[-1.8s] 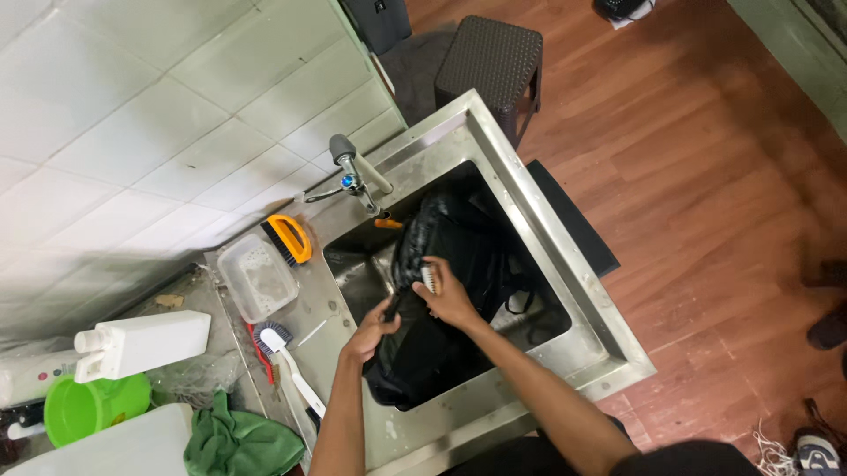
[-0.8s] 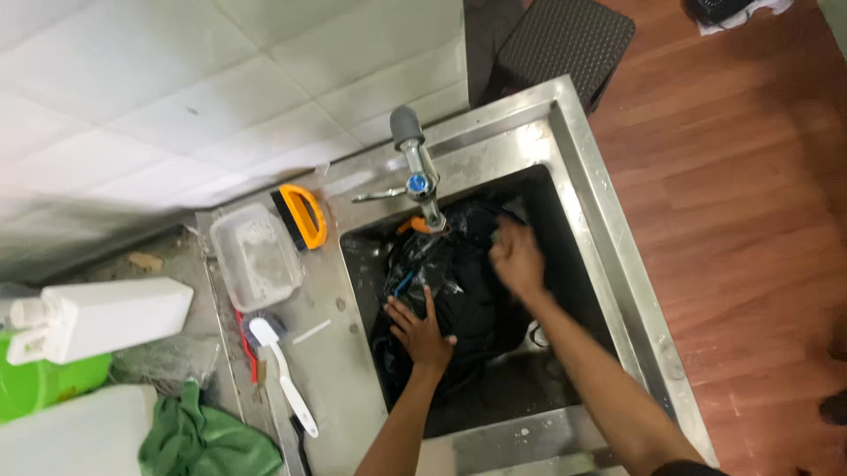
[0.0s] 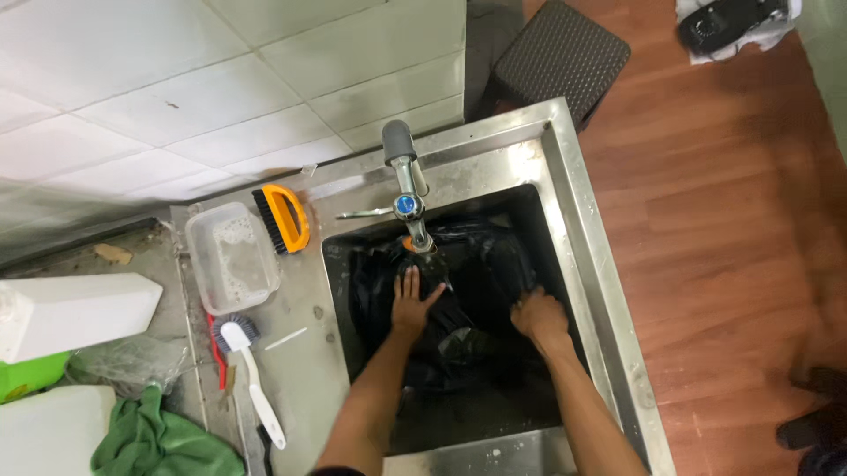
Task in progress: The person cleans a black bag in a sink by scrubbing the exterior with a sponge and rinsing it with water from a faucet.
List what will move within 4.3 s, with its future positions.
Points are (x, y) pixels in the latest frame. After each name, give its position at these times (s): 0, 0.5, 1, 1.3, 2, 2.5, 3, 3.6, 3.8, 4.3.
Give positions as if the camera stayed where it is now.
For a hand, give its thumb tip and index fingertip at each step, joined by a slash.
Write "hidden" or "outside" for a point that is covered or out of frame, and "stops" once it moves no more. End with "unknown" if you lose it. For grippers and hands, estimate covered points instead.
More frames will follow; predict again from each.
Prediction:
black backpack with blue trim: (450, 301) (454, 318) stops
wooden scrub brush: (527, 304) (492, 314) (471, 304) (490, 321) (486, 336) (500, 339) (523, 399) (468, 358) (399, 321) (258, 245)
orange rubber hose: (410, 245) (410, 245) (410, 245) (447, 270) (415, 348) (420, 351) hidden hidden hidden (444, 239)
metal swivel faucet with blue cap: (408, 198) (408, 198) (408, 198) (408, 198) (408, 198) (408, 198) (398, 217) (435, 179) (433, 196) (436, 199)
left hand: (424, 318)/(444, 287) (362, 254)/(333, 227) (432, 273)/(407, 235) (453, 259)/(451, 260) (419, 345)/(430, 345) (430, 351)/(437, 347) (423, 288)/(423, 238) (419, 211)/(425, 195) (398, 210)/(400, 180) outside/(274, 459)
right hand: (514, 305)/(534, 296) (482, 323)/(494, 295) (478, 294)/(467, 297) (493, 308)/(486, 307) (490, 336)/(483, 331) (504, 341)/(500, 335) (524, 422)/(525, 347) (457, 372)/(474, 321) (360, 338)/(392, 295) (257, 267)/(250, 243)

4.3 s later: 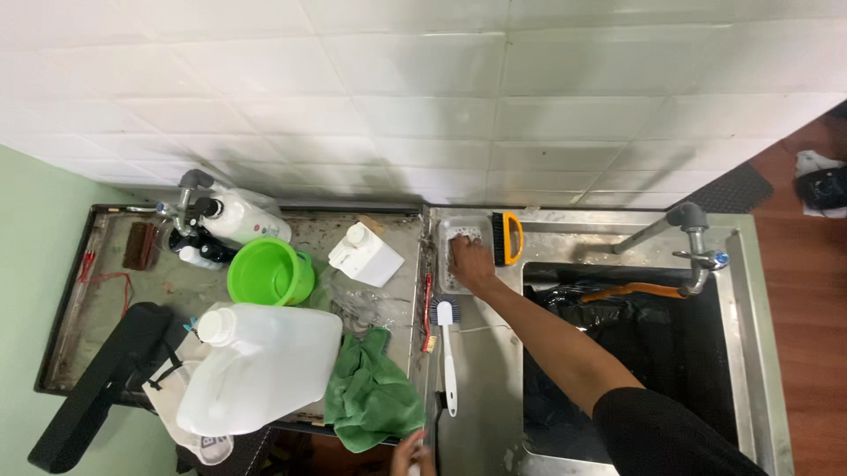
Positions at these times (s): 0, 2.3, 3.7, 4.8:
black backpack with blue trim: (622, 337) (603, 347) (608, 337) (614, 339)
wooden scrub brush: (462, 250) (550, 322) (536, 316) (542, 356)
left hand: (434, 446)/(428, 424) (544, 428)/(552, 418) (537, 412)/(531, 411) (529, 413)/(528, 413)
right hand: (455, 266)/(457, 247) (543, 318)/(549, 310) (527, 322)/(530, 304) (538, 362)/(538, 346)

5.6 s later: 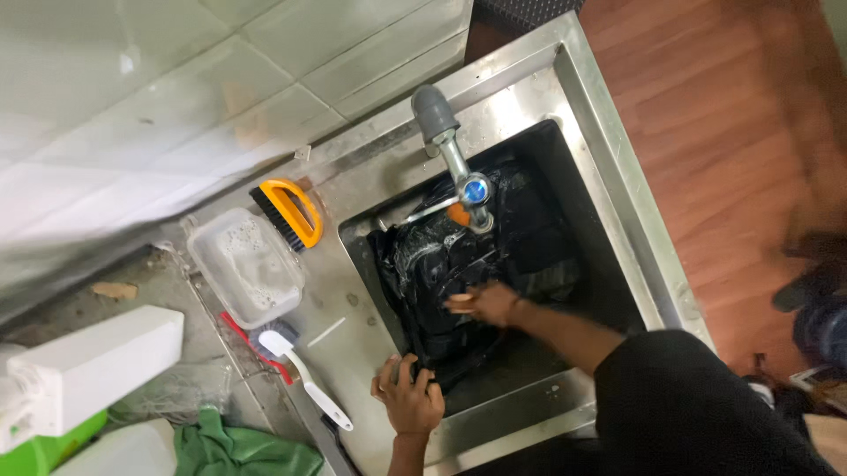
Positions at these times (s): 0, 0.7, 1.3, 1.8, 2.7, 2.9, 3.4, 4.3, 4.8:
black backpack with blue trim: (474, 271) (467, 273) (457, 273) (468, 287) (469, 290) (470, 283) (465, 278) (464, 282) (453, 287)
wooden scrub brush: (462, 303) (543, 231) (521, 281) (570, 277) (502, 255) (518, 179) (551, 293) (533, 180) (499, 225)
right hand: (477, 312)/(457, 297) (535, 241)/(523, 230) (531, 297)/(523, 293) (548, 292)/(548, 283) (504, 251)/(505, 243) (522, 196)/(511, 180) (554, 308)/(550, 305) (540, 198)/(528, 167) (489, 238)/(511, 205)

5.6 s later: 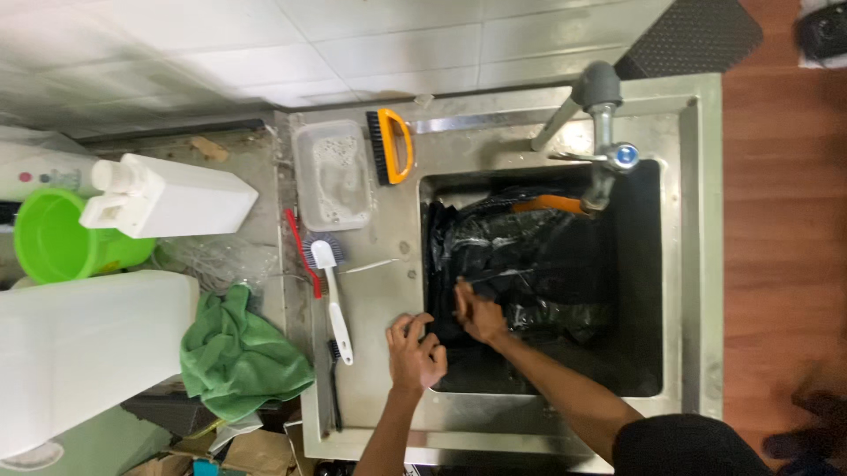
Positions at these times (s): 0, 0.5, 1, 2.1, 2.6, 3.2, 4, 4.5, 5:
black backpack with blue trim: (516, 271) (517, 282) (518, 278) (521, 310) (528, 316) (518, 321) (519, 327) (522, 330) (522, 322)
wooden scrub brush: (463, 299) (551, 319) (550, 330) (609, 324) (596, 314) (473, 309) (483, 372) (514, 292) (570, 255)
left hand: (430, 348)/(431, 353) (484, 280)/(472, 263) (485, 299)/(480, 282) (607, 408)/(591, 403) (580, 402)/(553, 355) (545, 417)/(532, 380) (551, 424)/(540, 393) (550, 424)/(545, 389) (549, 411)/(547, 376)
right hand: (469, 319)/(471, 293) (550, 332)/(549, 301) (548, 322)/(552, 304) (590, 321)/(611, 300) (596, 312)/(605, 278) (478, 320)/(470, 313) (493, 362)/(473, 349) (529, 293)/(511, 284) (581, 269)/(554, 248)

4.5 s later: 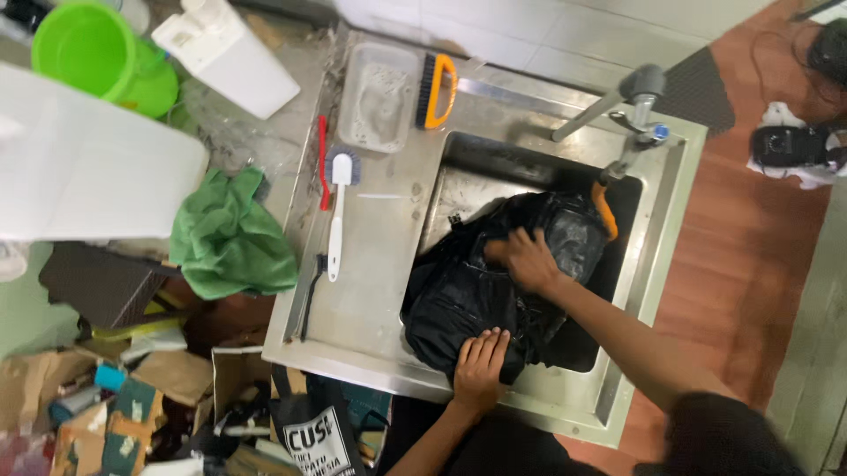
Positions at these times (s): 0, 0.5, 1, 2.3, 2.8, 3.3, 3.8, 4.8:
black backpack with blue trim: (500, 280) (496, 280) (494, 280) (510, 271) (507, 263) (492, 282) (500, 299) (587, 360)
wooden scrub brush: (500, 250) (559, 220) (578, 247) (594, 315) (550, 382) (573, 397) stops
left hand: (504, 361)/(506, 333) (497, 361)/(507, 328) (496, 358)/(503, 333) (486, 293)/(470, 300) (481, 210)/(457, 237) (523, 259)/(486, 230) (439, 257)/(460, 236) (545, 217)/(551, 211)
right hand: (507, 259)/(493, 249) (560, 245)/(544, 221) (582, 266)/(566, 243) (592, 331)/(595, 310) (549, 396)/(555, 366) (500, 326)/(530, 291) (539, 364)/(546, 345) (751, 320)/(764, 295)

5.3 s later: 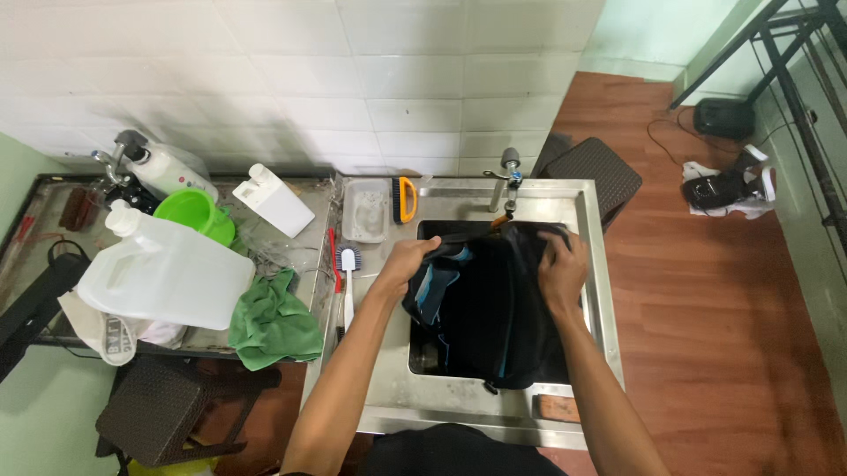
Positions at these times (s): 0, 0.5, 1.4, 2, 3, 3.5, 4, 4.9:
black backpack with blue trim: (487, 304) (479, 297) (499, 307) (520, 305) (502, 307) (490, 328) (477, 305) (473, 254)
left hand: (443, 236)/(443, 245) (462, 235)/(463, 238) (483, 268)/(500, 254) (518, 248)/(523, 248) (465, 254)/(465, 251) (493, 276)/(490, 272) (426, 207)/(422, 192) (446, 293)/(441, 263)
right hand: (550, 245)/(540, 237) (512, 291)/(549, 269) (535, 346)/(520, 331) (486, 300)/(488, 291) (441, 273)/(441, 280) (451, 273)/(449, 271) (434, 295)/(458, 271) (448, 302)/(460, 274)

